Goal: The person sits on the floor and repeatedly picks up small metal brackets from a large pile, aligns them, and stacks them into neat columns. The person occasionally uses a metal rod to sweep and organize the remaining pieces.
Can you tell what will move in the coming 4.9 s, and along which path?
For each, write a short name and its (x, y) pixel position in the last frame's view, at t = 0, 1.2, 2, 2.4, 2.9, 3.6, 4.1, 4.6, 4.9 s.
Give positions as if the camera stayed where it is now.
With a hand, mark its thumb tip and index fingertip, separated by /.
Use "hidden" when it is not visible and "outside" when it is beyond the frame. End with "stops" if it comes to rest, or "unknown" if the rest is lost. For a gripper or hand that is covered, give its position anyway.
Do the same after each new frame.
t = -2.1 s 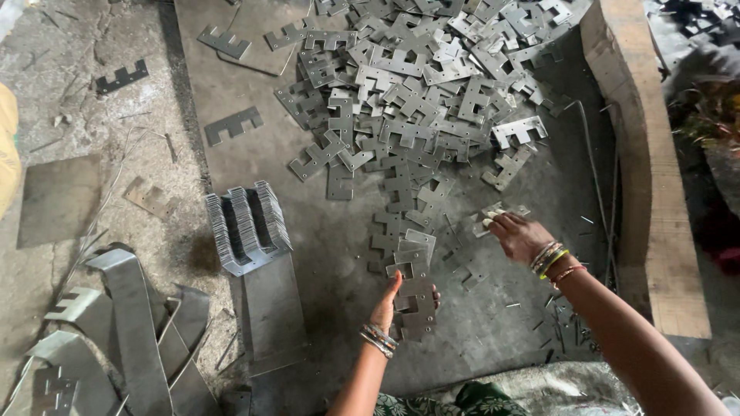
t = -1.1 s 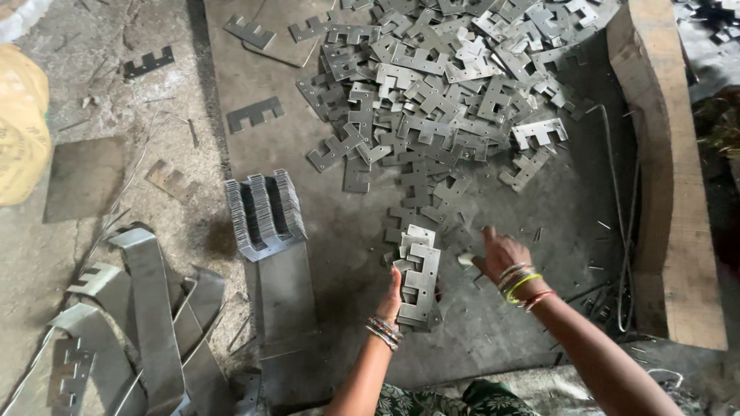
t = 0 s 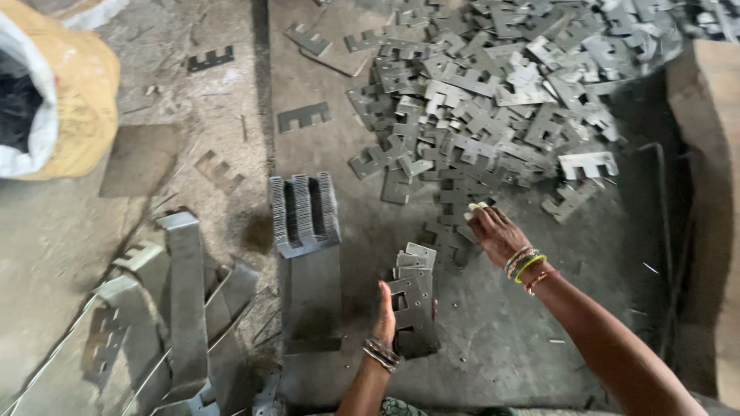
bunch of E-shaped metal plates: (414, 303) (404, 302) (407, 305) (401, 300) (411, 305) (433, 313) (419, 308) (372, 260) (353, 272)
left hand: (379, 283)/(423, 287) (385, 300)/(414, 288) (399, 307)/(408, 297) (389, 299)/(411, 290) (402, 304)/(418, 294) (418, 300)/(443, 302) (406, 300)/(429, 286) (372, 282)/(364, 260) (338, 288)/(344, 266)
right hand: (488, 238)/(472, 216) (446, 242)/(432, 214) (471, 291)/(448, 280) (456, 252)/(448, 229) (500, 248)/(517, 220) (505, 282)/(529, 254) (495, 279)/(495, 253) (391, 273)/(388, 217) (356, 292)/(350, 255)

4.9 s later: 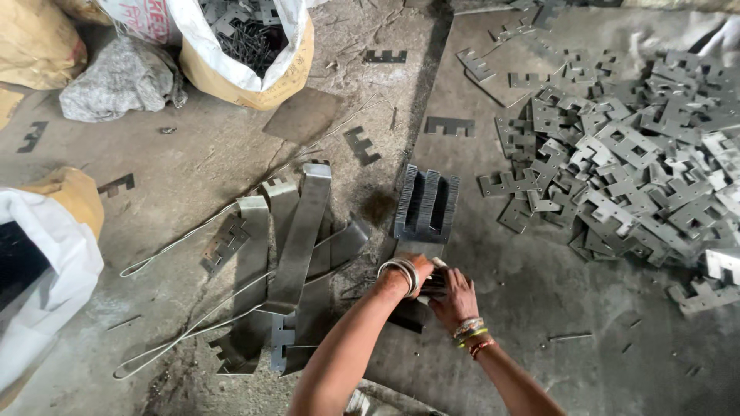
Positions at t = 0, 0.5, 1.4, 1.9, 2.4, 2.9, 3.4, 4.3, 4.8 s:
bunch of E-shaped metal plates: (434, 283) (413, 260) (422, 263) (426, 263) (421, 260) (417, 257) (416, 256) (414, 254) hidden
left hand: (414, 292)/(425, 274) (394, 272)/(381, 223) (411, 272)/(392, 223) (439, 248)/(436, 242) (430, 253)/(429, 246) (395, 177)/(379, 174) (437, 245)/(431, 247) (375, 235)/(376, 224) (418, 251)/(407, 233)
right hand: (430, 302)/(439, 266) (427, 279)/(447, 251) (416, 278)/(462, 244) (429, 278)/(458, 251) (426, 273)/(451, 248) (424, 280)/(453, 250) (424, 280)/(453, 250) (419, 273)/(453, 248) (607, 361)/(604, 342)

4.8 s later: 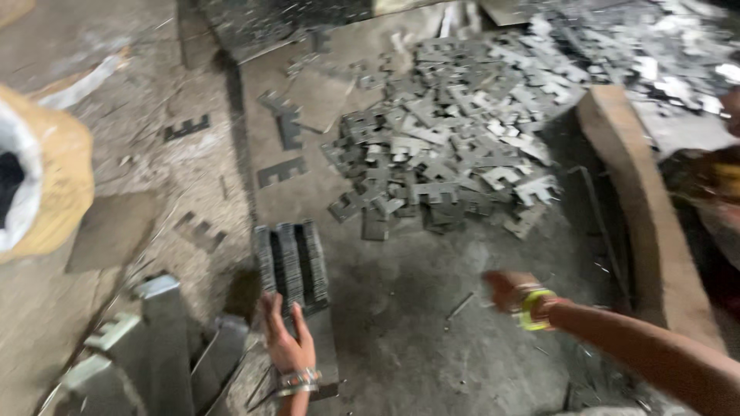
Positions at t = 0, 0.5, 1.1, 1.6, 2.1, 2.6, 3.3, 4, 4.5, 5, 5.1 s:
bent metal rod: (604, 237) (606, 249) (489, 155) (479, 243) (392, 189) (311, 140) (408, 209) (385, 161) (348, 112) (270, 195) (302, 202)
square metal sheet: (314, 102) (314, 102) (314, 102) (314, 102) (314, 102) (314, 102) (314, 102) (314, 102) (306, 101) (223, 206) (205, 247)
left hand: (301, 305)/(283, 293) (364, 367)/(371, 341) (351, 356)/(359, 341) (347, 365)/(357, 344) (357, 380)/(361, 352) (366, 378)/(368, 350) (361, 379)/(362, 346) (369, 361)/(372, 339) (360, 361)/(362, 339) (368, 353)/(370, 331) (369, 354)/(371, 331)
right hand: (496, 298)/(488, 283) (608, 326)/(619, 319) (492, 216)/(494, 204) (488, 328)/(494, 306) (432, 255)/(434, 234) (317, 180)/(327, 169) (473, 250)/(466, 236) (428, 204)/(430, 189) (365, 147)/(374, 139) (311, 226)/(316, 211) (338, 204)/(343, 188)

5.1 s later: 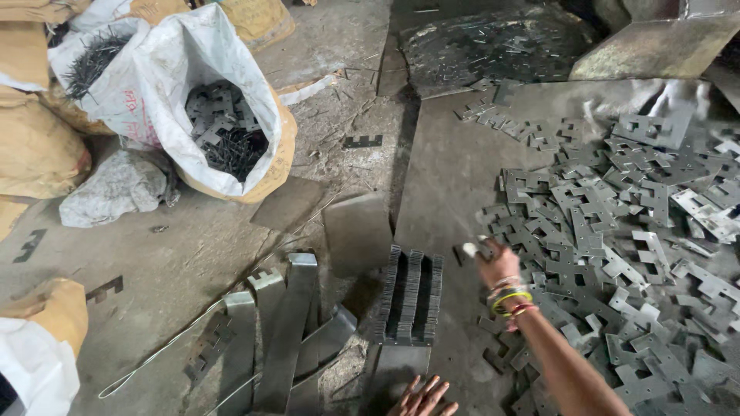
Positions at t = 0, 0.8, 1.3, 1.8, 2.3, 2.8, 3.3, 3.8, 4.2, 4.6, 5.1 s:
bent metal rod: (442, 237) (617, 354) (613, 412) outside outside outside stops
left hand: (453, 415)/(463, 392) outside/(453, 383) outside/(476, 386) (489, 397)/(482, 372) (488, 385)/(487, 375) outside/(458, 415) outside outside outside outside outside
right hand: (473, 251)/(483, 238) outside/(664, 397) outside outside outside outside/(623, 414) outside outside outside outside outside/(687, 393)

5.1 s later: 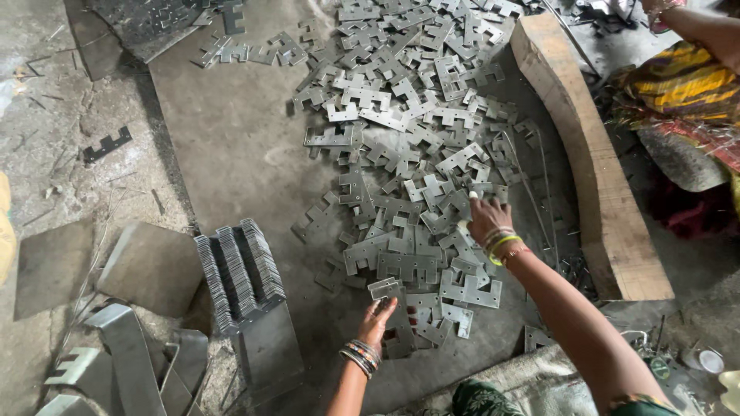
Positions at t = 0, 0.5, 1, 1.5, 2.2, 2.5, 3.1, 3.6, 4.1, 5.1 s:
bunch of E-shaped metal plates: (393, 314) (401, 294) (407, 302) (398, 315) (401, 320) (404, 321) (399, 312) (386, 310) (379, 318) (373, 338)
left hand: (393, 298)/(397, 297) (391, 290)/(396, 289) (385, 286)/(401, 287) (382, 293)/(408, 299) (383, 291)/(406, 297) (393, 300)/(411, 302) (401, 303)/(409, 298) (366, 300)/(381, 298) (347, 313)/(379, 308) (349, 323)/(377, 318)
right hand: (467, 224)/(471, 200) (486, 237)/(494, 215) (473, 273)/(476, 254) (479, 296)/(475, 270) (460, 273)/(468, 241) (461, 276)/(482, 252) (467, 255)/(491, 236) (430, 272)/(430, 249) (413, 295)/(410, 261) (434, 304)/(418, 288)

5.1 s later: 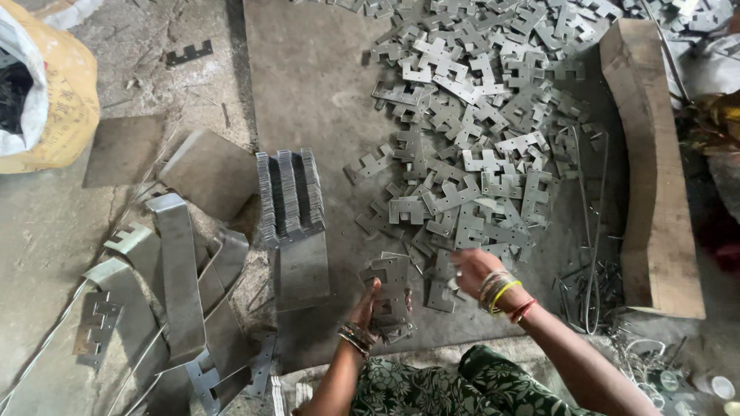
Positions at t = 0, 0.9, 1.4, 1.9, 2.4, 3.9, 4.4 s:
bunch of E-shaped metal plates: (391, 298) (393, 305) (400, 296) (388, 298) (407, 293) (414, 291) (414, 292)
left hand: (373, 278)/(398, 282) (363, 278)/(397, 282) (375, 281)/(406, 282) (362, 275)/(397, 281) (397, 272)/(413, 278) (405, 276)/(421, 277) (402, 271)/(414, 266)
right hand: (457, 282)/(445, 264) (460, 292)/(451, 272) (460, 276)/(459, 251) (446, 211)/(442, 196) (530, 208)/(552, 200) (509, 218)/(500, 196) (506, 213)/(496, 186)

